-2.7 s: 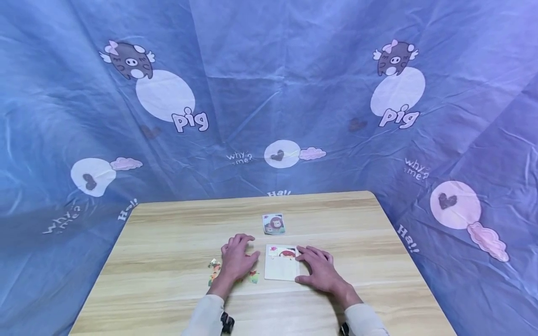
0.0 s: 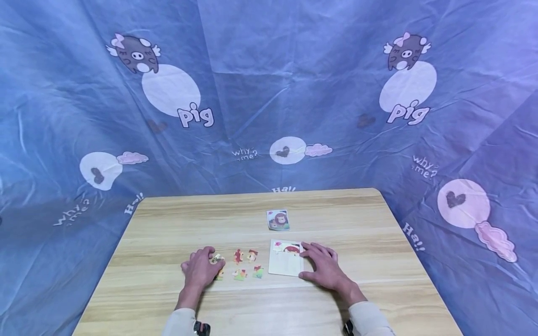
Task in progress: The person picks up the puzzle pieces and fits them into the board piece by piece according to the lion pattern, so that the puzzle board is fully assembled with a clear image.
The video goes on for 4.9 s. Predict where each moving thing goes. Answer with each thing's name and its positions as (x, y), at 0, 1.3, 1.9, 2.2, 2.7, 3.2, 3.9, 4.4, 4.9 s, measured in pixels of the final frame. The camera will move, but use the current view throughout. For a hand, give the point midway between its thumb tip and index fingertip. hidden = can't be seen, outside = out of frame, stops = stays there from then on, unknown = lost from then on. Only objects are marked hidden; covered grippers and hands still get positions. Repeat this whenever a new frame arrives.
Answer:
green and red puzzle piece with lion tail: (217, 259) (225, 256) (236, 253) (245, 254) (256, 255) (264, 257) (273, 258) stops
left hand: (223, 259) (224, 254) (235, 253) (243, 253) (256, 255) (264, 255) (274, 256) (277, 255) (279, 258)

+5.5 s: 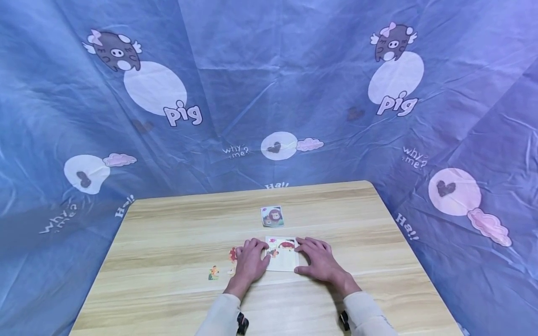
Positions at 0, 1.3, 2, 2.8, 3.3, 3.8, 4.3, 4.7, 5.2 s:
left hand: (274, 254) (275, 255) (275, 253) (276, 254) (279, 257) (277, 257) (263, 254) (248, 255) (240, 256)

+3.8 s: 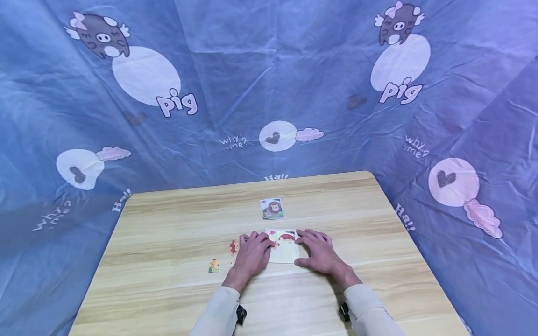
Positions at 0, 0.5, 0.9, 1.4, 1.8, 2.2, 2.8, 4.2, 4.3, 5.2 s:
red puzzle piece with lion mane: (233, 246) (233, 246) (233, 246) (233, 246) (231, 246) (231, 245) (231, 245) (241, 248) (245, 249) (271, 250)
left hand: (276, 248) (263, 245) (247, 246) (239, 248) (238, 250) (238, 250) (239, 249) (246, 240) (249, 240) (276, 244)

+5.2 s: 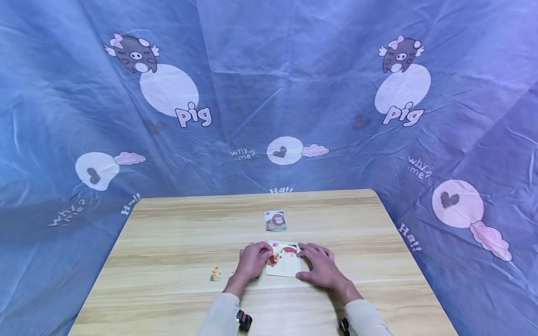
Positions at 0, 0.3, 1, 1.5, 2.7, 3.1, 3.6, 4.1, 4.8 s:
left hand: (278, 255) (282, 255) (289, 251) (284, 251) (289, 259) stops

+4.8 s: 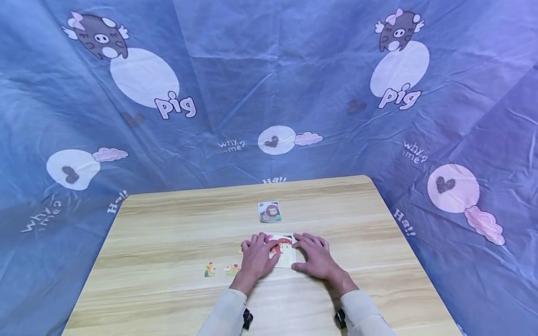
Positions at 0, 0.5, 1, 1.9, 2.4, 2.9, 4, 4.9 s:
left hand: (284, 249) (269, 249) (250, 247) (247, 251) (246, 251) (241, 255) (247, 251) (250, 251)

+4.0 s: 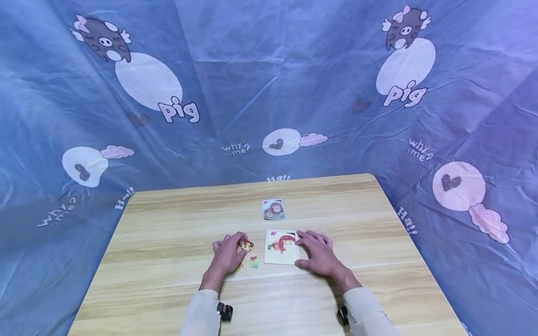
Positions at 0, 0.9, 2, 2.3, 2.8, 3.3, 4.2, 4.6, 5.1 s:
puzzle piece with lion face: (246, 245) (251, 248) (284, 251) (288, 252) (291, 251) (294, 251) stops
left hand: (251, 248) (255, 248) (287, 251) (290, 253) (294, 250) (297, 248) (298, 251) stops

